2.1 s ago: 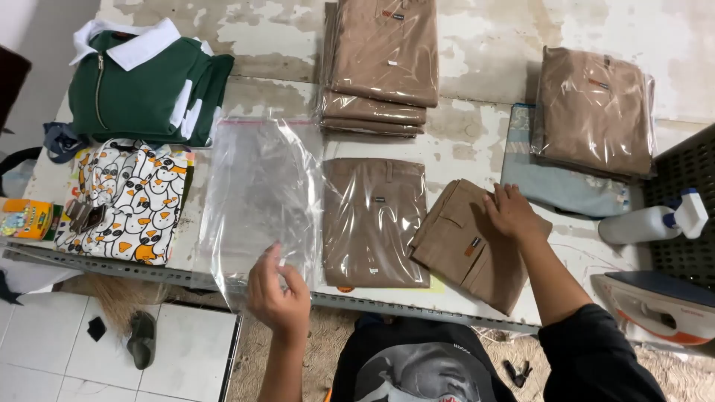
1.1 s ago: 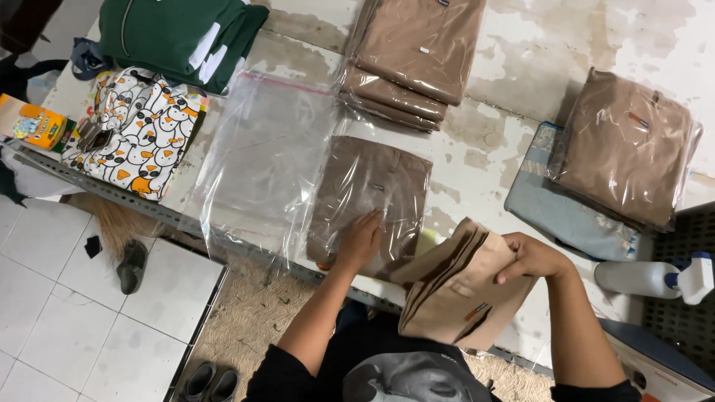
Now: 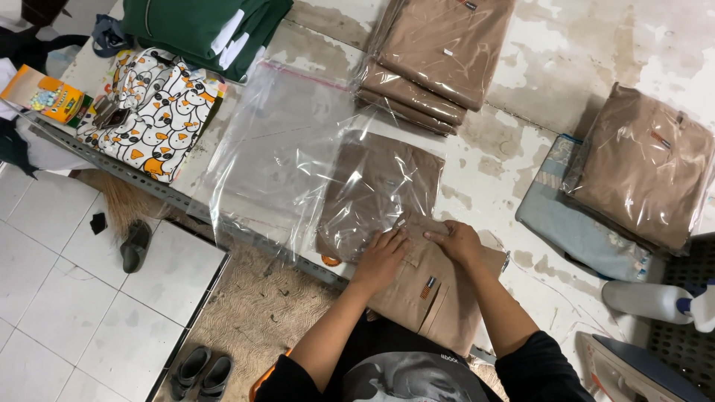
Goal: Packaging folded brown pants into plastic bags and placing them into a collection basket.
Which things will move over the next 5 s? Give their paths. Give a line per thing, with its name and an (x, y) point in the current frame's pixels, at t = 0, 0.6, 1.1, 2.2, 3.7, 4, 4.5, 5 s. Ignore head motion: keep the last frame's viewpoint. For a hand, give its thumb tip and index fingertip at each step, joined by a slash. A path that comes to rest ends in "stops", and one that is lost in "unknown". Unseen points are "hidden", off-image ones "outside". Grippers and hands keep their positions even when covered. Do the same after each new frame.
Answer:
folded brown pants: (433, 284) (438, 277) (443, 276) (439, 265) (428, 256) (418, 259) (398, 282) (386, 304)
clear plastic bag: (374, 184) (376, 190) (376, 191) (371, 202) (382, 210) (379, 203) (382, 198) (378, 232)
left hand: (401, 256)/(410, 241) (355, 254)/(329, 246) (359, 248)/(350, 244) (362, 264)/(351, 257) (382, 293)/(376, 290) (373, 256)/(360, 260) (363, 256)/(355, 254) (353, 294)/(352, 276)
right hand: (425, 235)/(438, 232) (392, 333)/(393, 288) (399, 295)/(391, 282) (402, 288)/(390, 265) (382, 284)/(384, 264) (460, 237)/(478, 228) (440, 255)/(432, 266) (434, 246)/(437, 242)

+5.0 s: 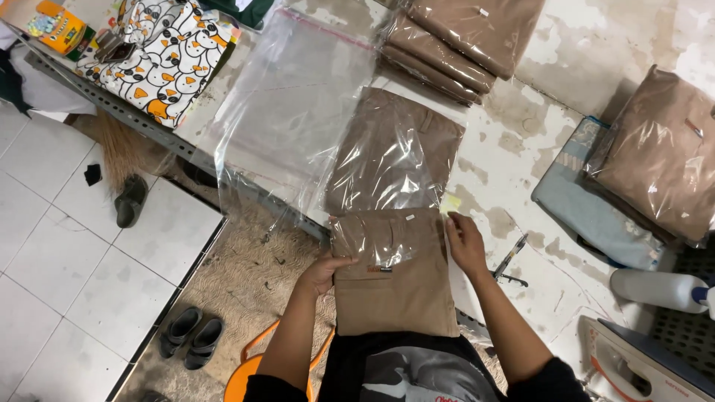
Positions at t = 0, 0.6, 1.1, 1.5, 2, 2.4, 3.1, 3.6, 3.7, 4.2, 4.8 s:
folded brown pants: (391, 272) (387, 274) (395, 277) (399, 275) (403, 280) (406, 273) (409, 269) (414, 219) (414, 221) (411, 232) (444, 287)
clear plastic bag: (389, 199) (387, 214) (388, 227) (390, 233) (398, 246) (403, 253) (407, 256) (414, 219) (414, 221) (411, 232) (447, 290)
left hand: (359, 259)/(357, 243) (342, 284)/(346, 270) (362, 298)/(352, 266) (331, 296)/(349, 296) (352, 250)/(368, 256) (371, 282)/(365, 267) (373, 332)/(366, 290) (382, 265)/(373, 260) (377, 262)/(372, 268) (363, 278)/(358, 267) (367, 310)/(362, 327)
right hand: (448, 215)/(450, 213) (438, 269)/(426, 271) (454, 263)/(439, 261) (461, 283)/(447, 283) (460, 249)/(440, 257) (460, 274)/(461, 259) (458, 327)/(468, 283) (439, 273)/(449, 265) (446, 270)/(452, 268) (460, 286)/(461, 277) (548, 321)/(558, 293)

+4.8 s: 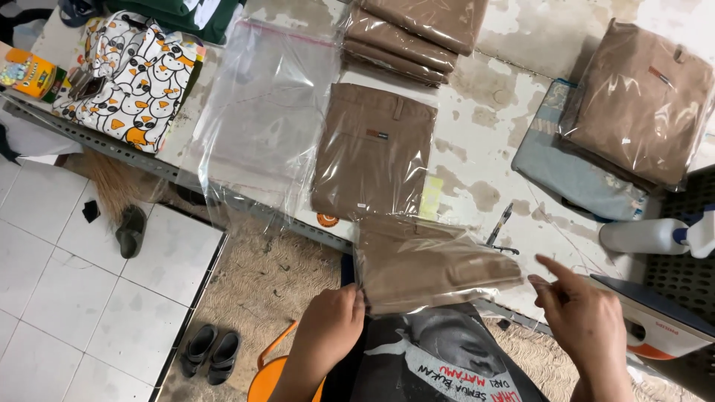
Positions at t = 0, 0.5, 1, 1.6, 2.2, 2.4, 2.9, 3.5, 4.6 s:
folded brown pants: (430, 266) (448, 282) (452, 279) (439, 245) (409, 210) (407, 207) (403, 207) (404, 205) (408, 210)
clear plastic bag: (433, 268) (451, 287) (451, 285) (439, 245) (399, 198) (398, 198) (393, 198) (395, 198) (401, 200)
left hand: (359, 298)/(356, 315) (353, 314)/(373, 280) (378, 314)/(373, 252) (410, 267)/(394, 233) (353, 191)/(326, 205) (377, 199)/(365, 178) (381, 205)/(370, 176) (328, 192)/(290, 180) (353, 178)/(349, 182)
right hand: (533, 284)/(540, 255) (559, 297)/(551, 281) (487, 307)/(495, 233) (476, 244)/(492, 220) (470, 189)/(495, 162) (431, 227)/(453, 195) (419, 235)/(431, 202) (398, 280)/(396, 244) (455, 226)/(472, 201)

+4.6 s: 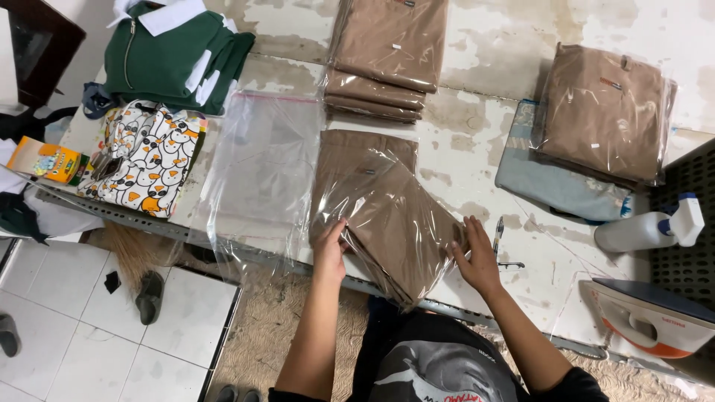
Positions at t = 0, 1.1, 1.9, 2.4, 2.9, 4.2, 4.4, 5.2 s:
folded brown pants: (402, 234) (446, 252) (446, 253) (447, 255) (444, 260) (442, 263) (444, 260) (444, 225)
clear plastic bag: (394, 227) (444, 251) (444, 251) (443, 249) (443, 251) (445, 259) (449, 254) (444, 228)
left hand: (346, 211)/(343, 216) (360, 292)/(371, 263) (365, 278)/(363, 273) (351, 273)/(348, 267) (358, 277)/(358, 276) (359, 286)/(368, 278) (351, 341)/(335, 250) (416, 325)/(433, 264)
right hand: (452, 245)/(464, 218) (529, 226)/(520, 204) (539, 216)/(520, 207) (546, 221)/(543, 225) (536, 208)/(535, 216) (542, 199)/(544, 206) (542, 202)/(545, 206) (407, 323)/(441, 261)

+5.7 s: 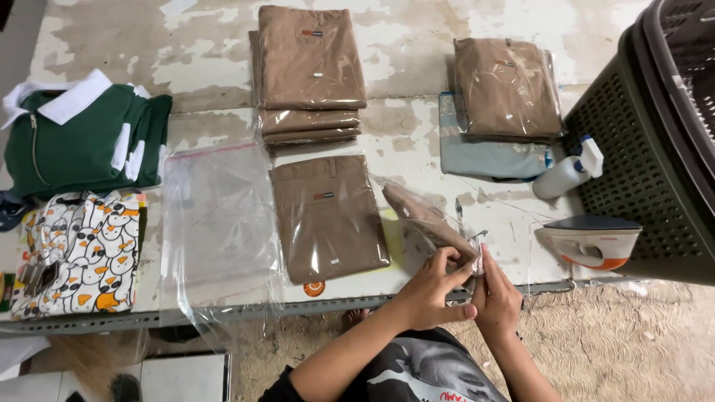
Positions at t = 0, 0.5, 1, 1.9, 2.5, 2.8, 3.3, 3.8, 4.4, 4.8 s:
folded brown pants: (428, 229) (457, 233) (419, 283) (390, 292) (385, 288) (380, 281) (379, 284) (378, 285) stops
clear plastic bag: (431, 232) (457, 233) (421, 285) (394, 292) (389, 289) (386, 281) (383, 284) (382, 286) (384, 285) (380, 291)
left hand: (475, 313)/(479, 263) (406, 193)/(406, 174) (334, 297)/(334, 300) (310, 312)/(311, 308) (307, 319)/(308, 313) (310, 316)/(311, 310) (310, 320)/(309, 311) (303, 322)/(303, 317) (299, 316)/(304, 315) (301, 326)/(307, 317)
right hand: (487, 273)/(485, 249) (531, 251)/(523, 234) (515, 290)/(497, 279) (477, 281)/(482, 253) (474, 291)/(466, 268) (475, 270)/(477, 242) (461, 272)/(452, 258) (472, 283)/(467, 273) (468, 265)/(471, 268) (472, 283)/(464, 272)

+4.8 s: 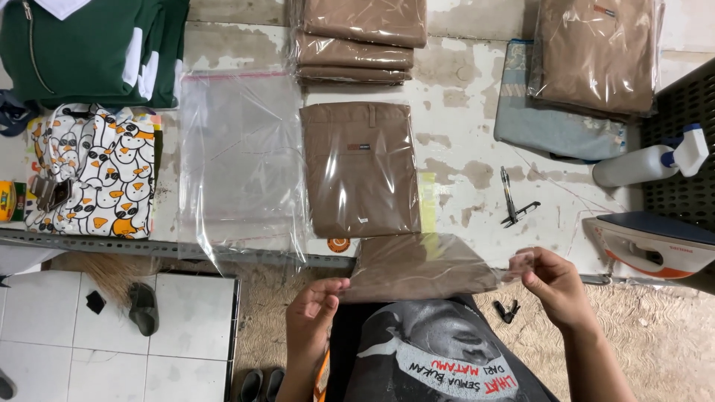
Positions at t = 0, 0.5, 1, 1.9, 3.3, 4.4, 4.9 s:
folded brown pants: (418, 268) (416, 270) (417, 274) (418, 277) (420, 280) (386, 217) (385, 215)
clear plastic bag: (421, 269) (420, 271) (420, 275) (421, 279) (422, 280) (386, 217) (385, 215)
left hand: (337, 297)/(340, 286) (339, 268)/(341, 276) (347, 291)/(353, 296) (346, 281)/(362, 288) (338, 310)/(348, 281) (366, 218)/(353, 194) (372, 217)/(358, 192)
right hand: (523, 275)/(513, 261) (506, 254)/(513, 267) (500, 276)/(496, 279) (505, 259)/(470, 286) (511, 290)/(502, 264) (414, 220)/(430, 196) (413, 220)/(427, 194)

